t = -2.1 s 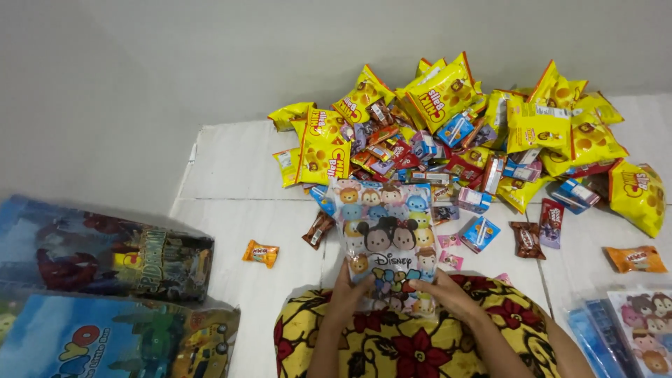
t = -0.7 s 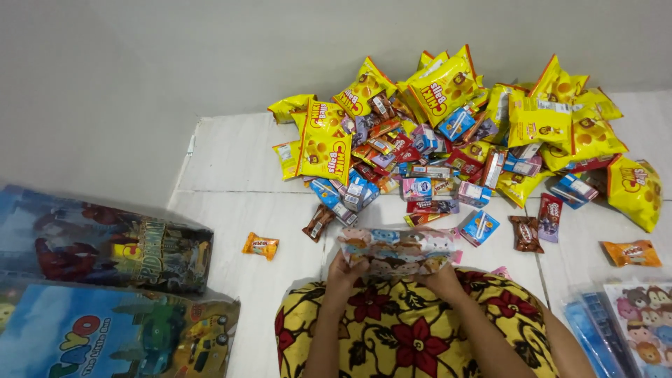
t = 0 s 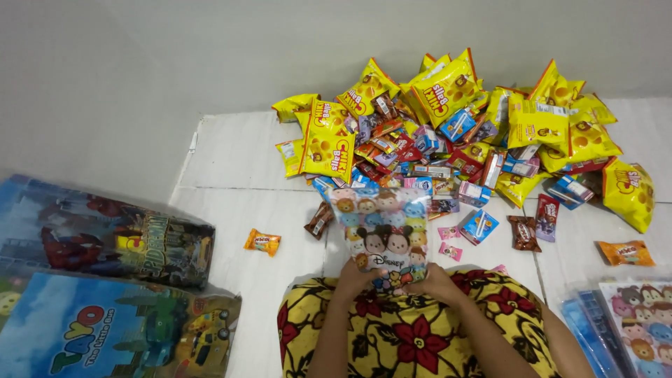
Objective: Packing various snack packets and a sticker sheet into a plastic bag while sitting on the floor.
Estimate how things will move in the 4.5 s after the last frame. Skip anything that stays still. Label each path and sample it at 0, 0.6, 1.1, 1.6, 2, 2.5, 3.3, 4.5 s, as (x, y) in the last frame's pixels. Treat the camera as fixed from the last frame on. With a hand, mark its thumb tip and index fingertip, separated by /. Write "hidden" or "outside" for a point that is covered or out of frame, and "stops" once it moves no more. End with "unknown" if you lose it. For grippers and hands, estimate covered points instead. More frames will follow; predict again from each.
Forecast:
Disney Tsum Tsum plastic bag: (383, 239) (360, 228) (350, 235) (344, 232) (354, 228) (346, 231) (380, 238) (392, 244)
left hand: (386, 270)/(366, 252) (358, 251)/(353, 258) (355, 252)/(346, 268) (357, 258)/(341, 264) (371, 264)/(350, 273) (360, 261)/(338, 251) (372, 263)/(365, 251) (371, 261)/(366, 250)
right hand: (398, 292)/(404, 279) (397, 256)/(406, 231) (389, 267)/(393, 230) (391, 246)/(402, 218) (405, 240)/(410, 249) (395, 255)/(409, 217) (402, 276)/(434, 242) (408, 273)/(423, 256)

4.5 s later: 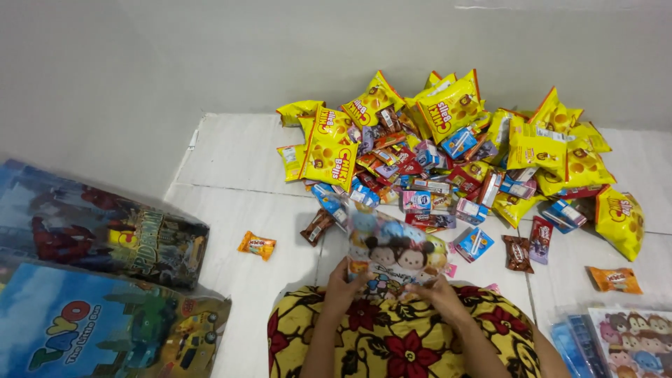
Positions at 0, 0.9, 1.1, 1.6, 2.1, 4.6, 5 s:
Disney Tsum Tsum plastic bag: (393, 254) (391, 265) stops
left hand: (372, 270)/(367, 258) (372, 267)/(351, 252) (375, 266)/(362, 254) (368, 264)/(358, 272) (387, 283)/(362, 265) (373, 286)/(326, 258) (352, 300)/(308, 277)
right hand: (407, 284)/(421, 268) (411, 281)/(420, 284) (419, 282)/(418, 278) (427, 271)/(426, 264) (415, 283)/(422, 277) outside outside/(551, 361)

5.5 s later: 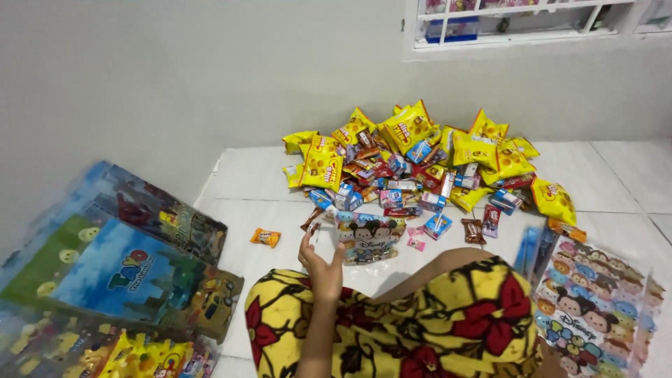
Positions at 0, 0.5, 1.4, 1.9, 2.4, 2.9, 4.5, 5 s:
Disney Tsum Tsum plastic bag: (368, 236) (368, 236) (371, 237) (361, 187) (363, 195) (366, 189) (377, 179) (378, 193)
left hand: (343, 246)/(310, 233) (356, 189)/(324, 178) (336, 203)/(322, 208) (336, 173)/(311, 166) (330, 176)/(324, 172) (361, 161)/(359, 149) (341, 175)/(350, 166) unknown

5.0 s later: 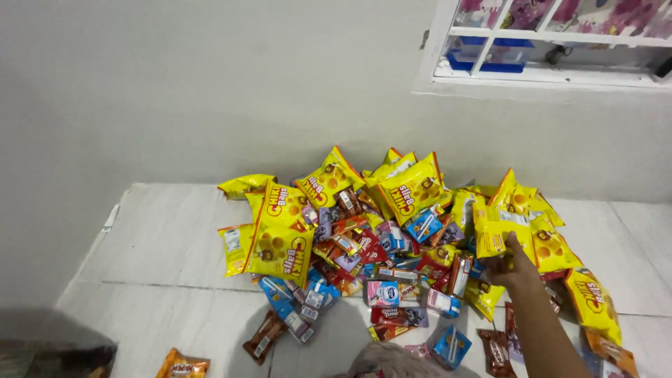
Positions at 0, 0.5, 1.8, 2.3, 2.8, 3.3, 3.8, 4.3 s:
Disney Tsum Tsum plastic bag: outside (387, 374) outside outside outside (364, 371) (158, 370) outside
yellow Chiki Balls snack packet: (502, 232) (534, 220) (406, 334) outside hidden hidden hidden hidden
right hand: (512, 235)/(501, 246) (536, 236)/(534, 214) outside/(417, 317) outside outside/(421, 349) (405, 361)/(417, 369) (413, 353)/(412, 345) (408, 356)/(409, 351)

